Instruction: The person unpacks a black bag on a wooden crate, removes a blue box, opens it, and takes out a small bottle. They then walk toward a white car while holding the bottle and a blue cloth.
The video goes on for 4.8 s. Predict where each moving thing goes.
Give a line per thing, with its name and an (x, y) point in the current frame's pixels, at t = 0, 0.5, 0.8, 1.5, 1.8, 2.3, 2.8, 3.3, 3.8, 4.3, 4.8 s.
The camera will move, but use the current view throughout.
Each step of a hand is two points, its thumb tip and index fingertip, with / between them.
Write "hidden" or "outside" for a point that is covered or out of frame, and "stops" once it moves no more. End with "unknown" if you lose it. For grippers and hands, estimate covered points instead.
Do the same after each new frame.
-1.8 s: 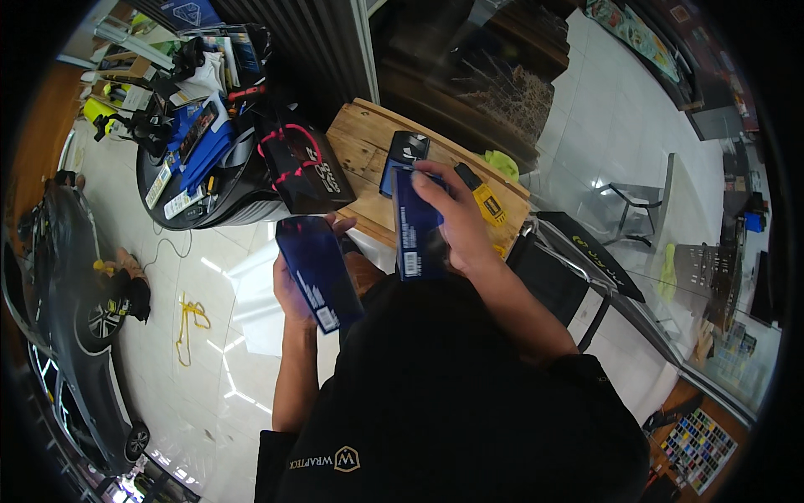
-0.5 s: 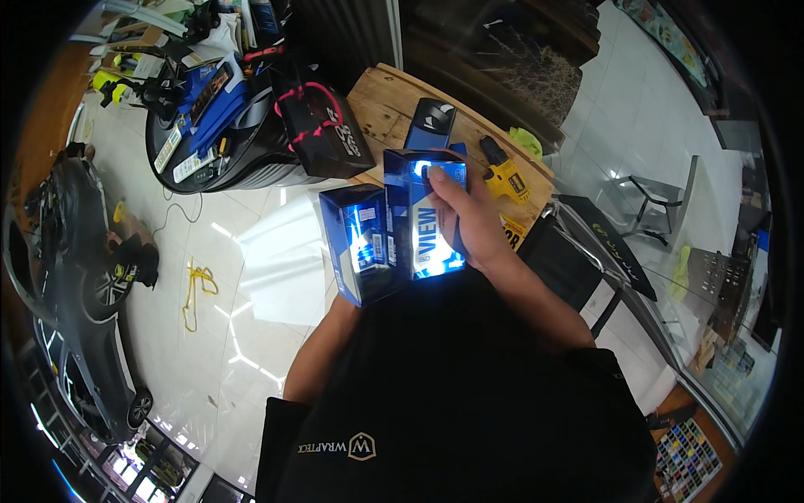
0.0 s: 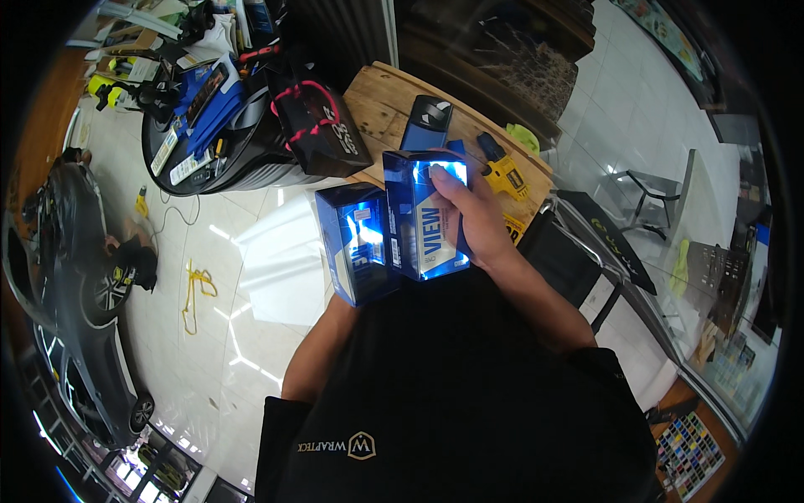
shiny blue box: (356, 241) (353, 240) (353, 240) (312, 236) (277, 214) (248, 211) (285, 211) (263, 201) (266, 190) (272, 188) (357, 213)
shiny blue box: (426, 214) (422, 211) (414, 210) (397, 186) (358, 174) (343, 118) (323, 95) hidden hidden hidden hidden
black paper bag with pink handles: (319, 123) (319, 123) (319, 123) (319, 123) (319, 123) (319, 123) (319, 123) (322, 147) (391, 74) (397, 66) (397, 66)
left hand: (390, 242)/(395, 226) (386, 240)/(393, 219) (372, 234)/(384, 211) (305, 217)/(351, 191) (277, 200)/(313, 171) (219, 185)/(261, 170) (288, 198)/(311, 173) (253, 181)/(278, 157) (231, 173)/(266, 159) (271, 231)/(259, 161) (336, 243)/(323, 200)
right hand: (439, 169)/(428, 152) (433, 166)/(423, 148) (422, 164)/(415, 147) (410, 133)/(398, 136) (359, 129)/(381, 106) (334, 97)/(387, 65) (323, 84)/(368, 59) (329, 148)/(360, 130) (401, 63)/(415, 68) (310, 210)/(318, 136) (373, 242)/(362, 186)

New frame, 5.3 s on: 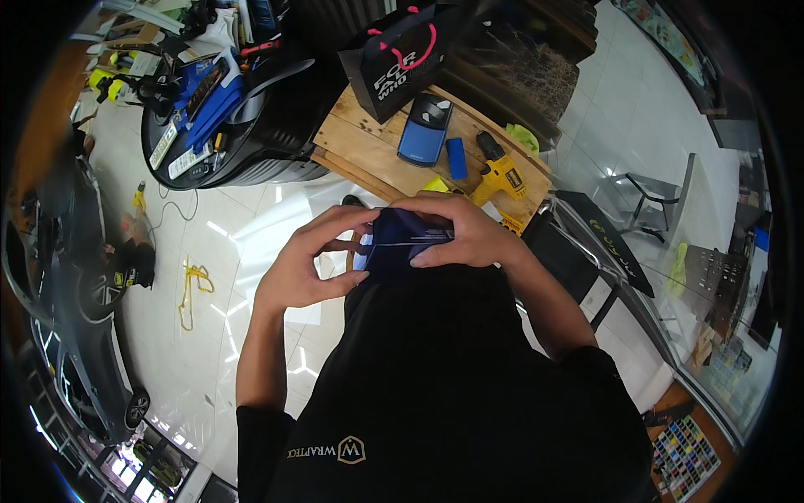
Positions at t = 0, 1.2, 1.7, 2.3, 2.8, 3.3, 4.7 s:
shiny blue box: (404, 243) (412, 245) (397, 243) (348, 220) (287, 204) (257, 179) (280, 175)
left hand: (359, 277)/(378, 215) (369, 272)/(395, 219) (355, 266)/(381, 216) (307, 246)/(322, 198) (256, 260)/(251, 193) (208, 201)/(237, 161) (222, 227)/(256, 153)
right hand: (418, 266)/(393, 210) (432, 264)/(401, 212) (415, 261)/(388, 210) (363, 244)/(348, 190) (335, 232)/(288, 186) (302, 211)/(254, 192) (327, 185)/(310, 153)

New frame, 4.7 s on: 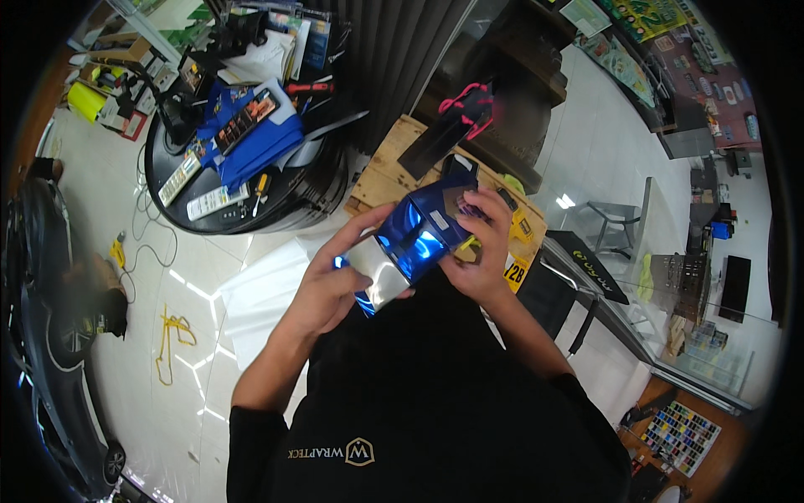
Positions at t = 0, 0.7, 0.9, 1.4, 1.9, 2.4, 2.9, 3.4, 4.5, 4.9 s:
shiny blue box: (417, 233) (452, 228) (461, 215) (465, 230) (484, 229) (519, 229) (469, 224) (436, 242) (370, 255) (371, 250)
small white glass polish bottle: hidden hidden hidden hidden hidden (528, 228) (481, 215) (446, 236) hidden hidden
small purple bottle with black cap: hidden (434, 206) (444, 198) (446, 221) (471, 218) (514, 210) (472, 200) (435, 223) hidden hidden
flat dark blue packet with white label: hidden hidden hidden hidden hidden hidden hidden hidden (386, 271) (388, 253)
left hand: (366, 282)/(392, 208) (423, 272)/(431, 222) (437, 274)/(429, 204) (443, 256)/(427, 232) (498, 277)/(461, 218) (533, 283)/(519, 199) (482, 251)/(460, 175) (439, 300)/(433, 194) (382, 291)/(368, 222) (384, 287)/(368, 222)
right hand: (435, 242)/(455, 217) (450, 241)/(480, 197) (461, 230)/(495, 196) (468, 236)/(497, 218) (480, 242)/(510, 218) (493, 239)/(539, 213) (455, 244)/(486, 207) (411, 268)/(455, 227) (395, 264)/(397, 256) (413, 254)/(411, 235)

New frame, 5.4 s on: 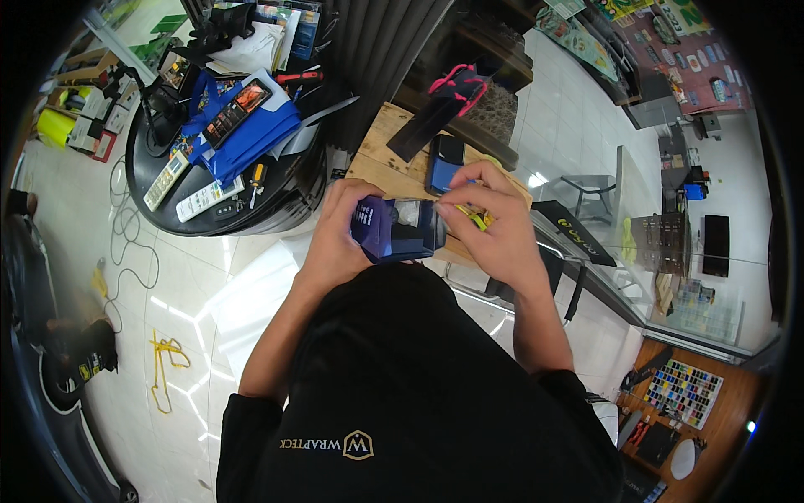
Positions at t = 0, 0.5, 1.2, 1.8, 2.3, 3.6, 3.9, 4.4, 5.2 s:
shiny blue box: (392, 230) (389, 224) (384, 228) (375, 213) (373, 226) (373, 254) (377, 243) (381, 241) (389, 236)
small white glass polish bottle: (407, 213) (421, 205) (428, 201) (435, 197) (447, 196) (377, 244) (379, 226) (406, 226) (378, 219)
small purple bottle with black cap: hidden hidden hidden hidden (380, 209) hidden hidden hidden (421, 218)
flat dark blue packet with white label: (412, 244) hidden hidden hidden (378, 242) hidden (383, 254) (400, 253) (394, 250)
left hand: (400, 248)/(381, 195) (389, 236)/(375, 192) (382, 240)/(369, 194) (390, 239)/(358, 186) (388, 250)/(351, 194) (392, 267)/(360, 212) (396, 270)/(365, 210) (391, 256)/(369, 207) (406, 262)/(378, 202)
right hand: (437, 219)/(440, 205) (431, 221)/(442, 211) (415, 219)/(418, 201) (466, 194)/(464, 186) (487, 188)/(479, 179) (394, 247)/(396, 228) (402, 241)/(400, 217) (426, 239)/(425, 216) (438, 236)/(452, 211)

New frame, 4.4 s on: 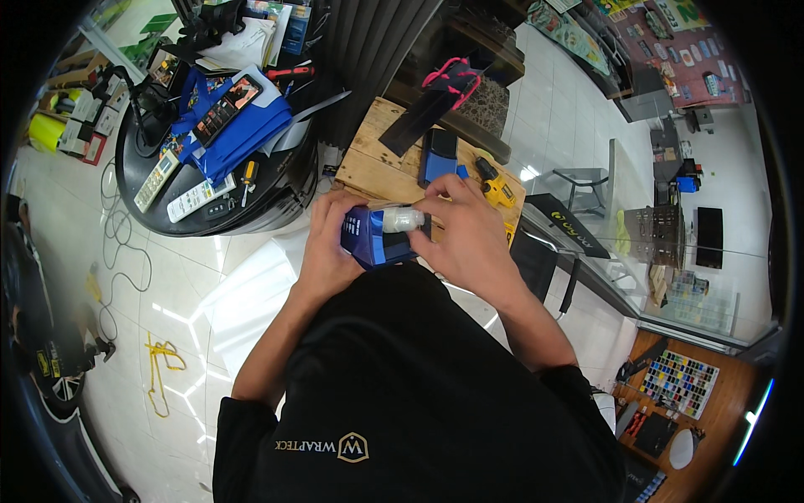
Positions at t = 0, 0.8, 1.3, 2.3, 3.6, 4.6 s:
shiny blue box: (377, 236) (384, 231) (370, 207) (377, 159) stops
small white glass polish bottle: (402, 220) (373, 213) hidden hidden hidden hidden
small purple bottle with black cap: hidden (418, 212) (460, 197) (499, 179) (460, 260) (464, 361)
left hand: (386, 251)/(363, 201) (402, 257)/(373, 196) (382, 231)/(361, 194) (394, 176)/(353, 147) (444, 259)/(424, 233) (452, 370)/(448, 341)
right hand: (423, 233)/(421, 210) (436, 230)/(450, 204) (488, 173)/(477, 166) (518, 176)/(507, 154) (479, 286)/(468, 228) (483, 360)/(470, 372)

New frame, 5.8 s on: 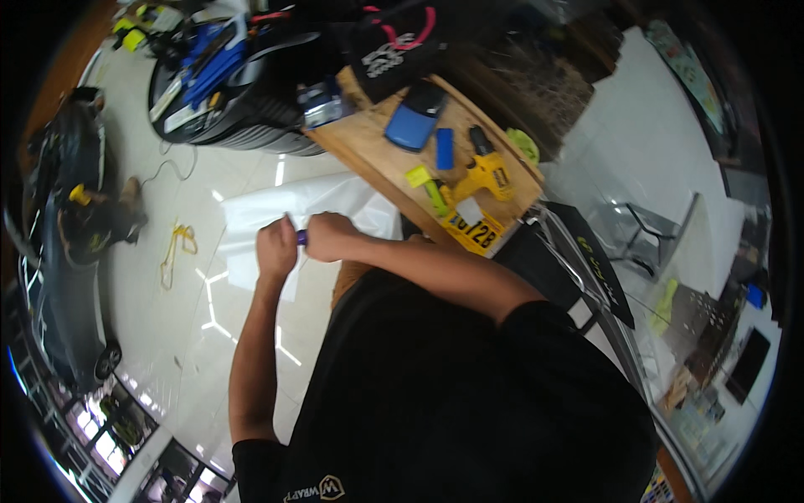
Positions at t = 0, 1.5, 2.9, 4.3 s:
small purple bottle with black cap: (301, 236) (169, 217) (121, 242) (134, 239)
small yellow and black screwdriver: (211, 101) hidden (111, 233) hidden
left hand: (289, 215)/(289, 234) (153, 210)/(171, 198) (107, 228)/(126, 203) (133, 258)/(138, 206)
right hand: (315, 245)/(323, 242) (230, 111)/(228, 106) (125, 230)/(110, 229) (131, 242)/(115, 235)

